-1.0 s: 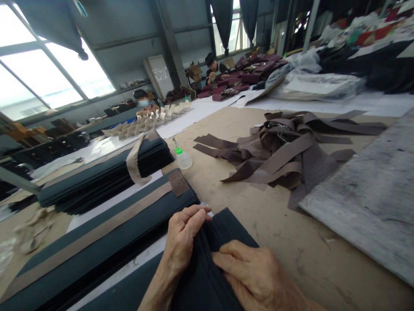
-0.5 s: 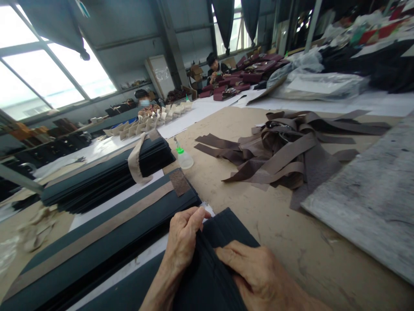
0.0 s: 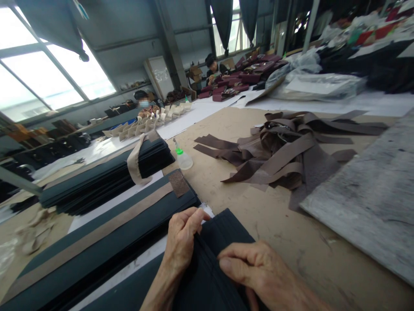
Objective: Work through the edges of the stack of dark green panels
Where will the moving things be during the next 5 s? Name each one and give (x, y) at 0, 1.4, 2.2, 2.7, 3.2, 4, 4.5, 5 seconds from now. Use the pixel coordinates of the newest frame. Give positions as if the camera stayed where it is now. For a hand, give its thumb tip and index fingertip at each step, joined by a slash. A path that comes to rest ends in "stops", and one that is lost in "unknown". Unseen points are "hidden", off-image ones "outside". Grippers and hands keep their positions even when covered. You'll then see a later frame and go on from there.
left hand: (203, 206)/(209, 220) (203, 207)/(209, 221) (199, 207)/(207, 217) (200, 208)/(206, 220) (201, 207)/(206, 221) (201, 207)/(207, 221) (201, 207)/(207, 219) (203, 209)/(205, 213)
right hand: (220, 262)/(221, 278) (232, 267)/(228, 271) (226, 262)/(205, 263) (219, 252)/(218, 271) (220, 255)/(215, 272) (228, 264)/(219, 262) (234, 267)/(215, 260) (231, 269)/(215, 258)

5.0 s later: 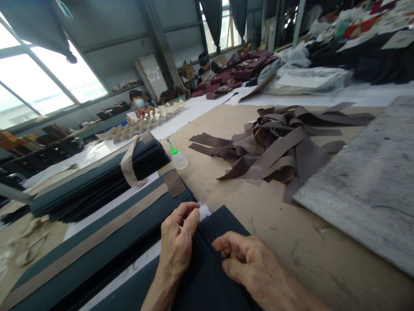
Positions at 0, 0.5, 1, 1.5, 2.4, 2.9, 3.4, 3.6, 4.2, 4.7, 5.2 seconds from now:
bunch of dark green panels: (199, 275) (199, 269) (196, 266) (195, 270) (192, 279) (187, 285) (189, 274) (185, 289) (183, 300) (181, 295) (181, 297)
left hand: (198, 208)/(201, 211) (197, 207)/(199, 216) (194, 205)/(197, 215) (191, 205)/(198, 208) (190, 208)/(191, 247) (189, 210)/(191, 245) (191, 203)/(200, 226) (189, 220)/(186, 244) (190, 270)/(183, 250) (180, 267)/(177, 250) (179, 268)/(176, 250)
right hand: (228, 265)/(212, 255) (230, 265)/(207, 247) (232, 266)/(211, 251) (231, 269)/(198, 255) (232, 269)/(205, 259) (216, 268)/(210, 287) unknown

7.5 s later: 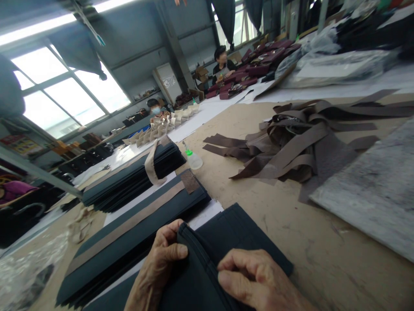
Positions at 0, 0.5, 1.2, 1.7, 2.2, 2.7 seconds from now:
right hand: (221, 271)/(222, 287) (219, 270)/(223, 290) (228, 283)/(217, 271) (228, 277)/(208, 248) unknown

